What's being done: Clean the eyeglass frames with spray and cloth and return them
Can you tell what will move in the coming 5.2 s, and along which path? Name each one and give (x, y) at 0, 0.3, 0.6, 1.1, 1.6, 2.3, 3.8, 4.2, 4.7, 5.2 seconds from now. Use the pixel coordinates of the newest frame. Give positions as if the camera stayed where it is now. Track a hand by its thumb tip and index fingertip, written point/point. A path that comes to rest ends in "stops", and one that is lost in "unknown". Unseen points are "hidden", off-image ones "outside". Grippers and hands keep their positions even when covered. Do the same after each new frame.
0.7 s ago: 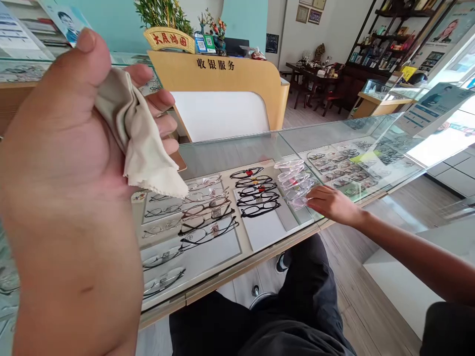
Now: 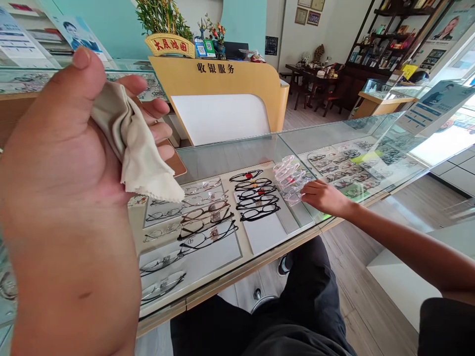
clear pinkish eyeglasses: (295, 196) (296, 198) (289, 204) stops
translucent grey eyeglasses: (292, 186) (292, 186) (292, 186) (294, 184) (274, 152) (77, 61) (166, 94) (194, 121) (185, 58) hidden
beige cleaning cloth: (138, 146) (138, 147) (137, 147) (130, 147) hidden (68, 141) (130, 126) (56, 85) (179, 138) (158, 128)
left hand: (104, 25)/(144, 95) (84, 44)/(143, 92) (79, 36)/(142, 91) (99, 40)/(144, 89) (136, 58)/(143, 89) (173, 105)/(166, 111) (176, 117)/(180, 114) (121, 92)/(132, 89) (206, 135)/(211, 124) (211, 129)/(206, 122)
right hand: (304, 199)/(303, 203) (303, 199)/(303, 200) (297, 186)/(294, 185) (295, 184)/(294, 185) (289, 152)/(284, 152) (191, 122)/(139, 107) (199, 120)/(203, 121) (215, 135)/(217, 137) (231, 101)/(235, 106) (244, 50)/(244, 66)

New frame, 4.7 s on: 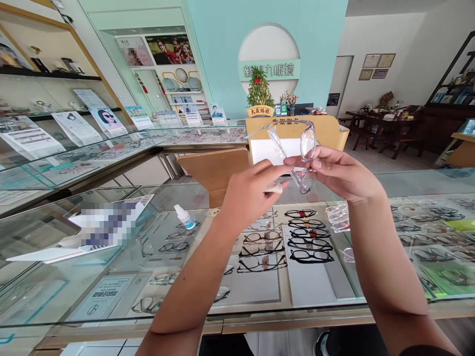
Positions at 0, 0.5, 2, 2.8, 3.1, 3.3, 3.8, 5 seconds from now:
translucent grey eyeglasses: (305, 161) (326, 139) (366, 142) (292, 162) (279, 169) (277, 171) (279, 170) (293, 156)
beige cleaning cloth: (276, 187) (271, 183) (224, 242) stops
small white spray bottle: (185, 219) (185, 219) (171, 204) (238, 171) (251, 168) (255, 166) (259, 166) (268, 184)
left hand: (284, 180)/(289, 173) (290, 178)/(287, 173) (182, 201)/(177, 198) (207, 130)/(250, 182) (259, 152)/(261, 178) (267, 156)/(261, 178) (271, 159)/(267, 179) (279, 174)/(259, 193)
right hand: (310, 164)/(311, 166) (330, 142)/(325, 147) (375, 123)/(370, 132) (293, 163)/(300, 166) (277, 173)/(287, 176) (276, 176)/(286, 177) (280, 177)/(287, 178) (296, 153)/(301, 160)

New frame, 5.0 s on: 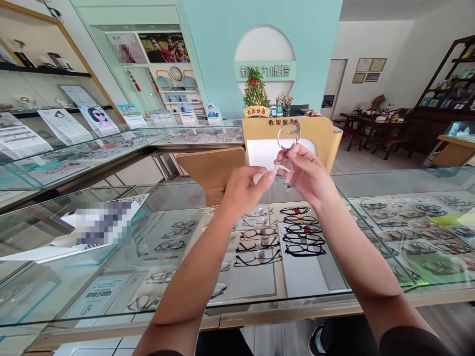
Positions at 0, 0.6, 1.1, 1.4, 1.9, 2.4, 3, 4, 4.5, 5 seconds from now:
beige cleaning cloth: (222, 233) (222, 233) (222, 233) (222, 233) (220, 235) (223, 219) (280, 186) (274, 180) (274, 181) (277, 178)
small white spray bottle: (261, 178) (251, 165) (185, 202) (187, 205) stops
left hand: (273, 172)/(254, 190) (246, 162)/(244, 180) (201, 198)/(195, 196) (197, 205)/(183, 201) (233, 225)/(227, 221) (219, 198)/(217, 203) (266, 163)/(260, 170) (281, 168)/(265, 164) (281, 169)/(276, 173) (282, 168)/(279, 168)
right hand: (288, 152)/(293, 159) (291, 150)/(294, 157) (285, 154)/(290, 160) (283, 152)/(290, 160) (285, 153)/(290, 160) (291, 151)/(295, 158) (283, 152)/(287, 160) (279, 155)/(284, 162) stops

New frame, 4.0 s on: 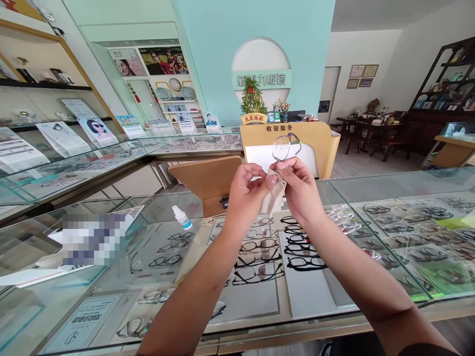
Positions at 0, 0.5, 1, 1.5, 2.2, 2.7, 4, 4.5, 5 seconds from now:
translucent grey eyeglasses: (282, 164) (278, 162) (280, 164) (280, 163) (280, 165) (275, 165) (269, 183) (269, 184) (268, 188)
beige cleaning cloth: (273, 194) (273, 194) (276, 190) (275, 189) (275, 190) (267, 191) (254, 188) (253, 191) (256, 194)
left hand: (280, 177)/(264, 173) (280, 179)/(275, 183) (281, 177)/(278, 177) (276, 173)/(278, 183) (271, 171)/(272, 184) (266, 169)/(266, 182) (271, 180)/(266, 173) (256, 167)/(258, 180) (265, 169)/(262, 179)
right hand: (278, 163)/(283, 170) (279, 165)/(283, 169) (277, 165)/(280, 169) (280, 164)/(283, 171) (278, 166)/(283, 173) (271, 168)/(276, 173) (268, 180)/(277, 190) (271, 184)/(274, 192) (269, 191)/(269, 197)

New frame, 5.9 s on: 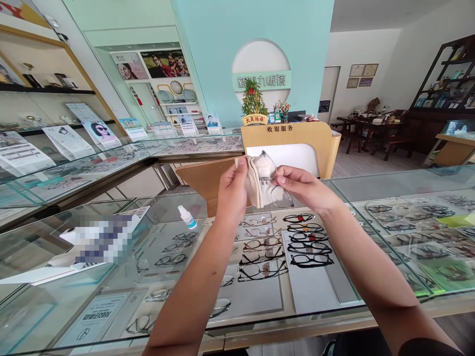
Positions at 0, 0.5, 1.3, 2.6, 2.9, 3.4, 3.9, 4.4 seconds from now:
translucent grey eyeglasses: (272, 180) (287, 170) (260, 156) (271, 153) stops
beige cleaning cloth: (257, 182) (248, 182) (227, 185) (233, 184) stops
left hand: (244, 156)/(253, 165) (271, 178)/(256, 154) (255, 168)/(213, 147) (261, 170)/(225, 148) (262, 171)/(223, 149) (260, 169)/(226, 146) (261, 171)/(224, 148) (261, 171)/(223, 149)
right hand: (276, 178)/(278, 184) (290, 165)/(292, 176) (281, 181)/(304, 150) (289, 170)/(312, 141) (287, 170)/(305, 143) (287, 171)/(308, 147) (287, 170)/(304, 146) (286, 171)/(302, 148)

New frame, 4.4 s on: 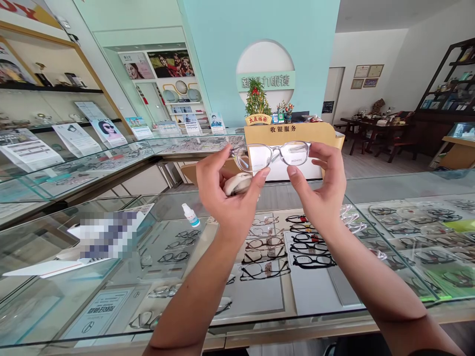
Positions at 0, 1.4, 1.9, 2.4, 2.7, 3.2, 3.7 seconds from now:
beige cleaning cloth: (238, 184) (241, 183) (242, 183) (242, 182) (242, 182) (245, 182) (248, 188)
left hand: (266, 171)/(229, 148) (265, 171)/(233, 144) (267, 171)/(234, 144) (268, 170)/(235, 142) (267, 170)/(234, 142) (267, 168)/(238, 140) (269, 175)/(238, 144)
right hand: (290, 171)/(308, 148) (318, 153)/(314, 148) (318, 151)/(317, 154) (319, 150)/(319, 155) (319, 150)/(319, 156) (321, 150)/(321, 155) (317, 153)/(317, 161)

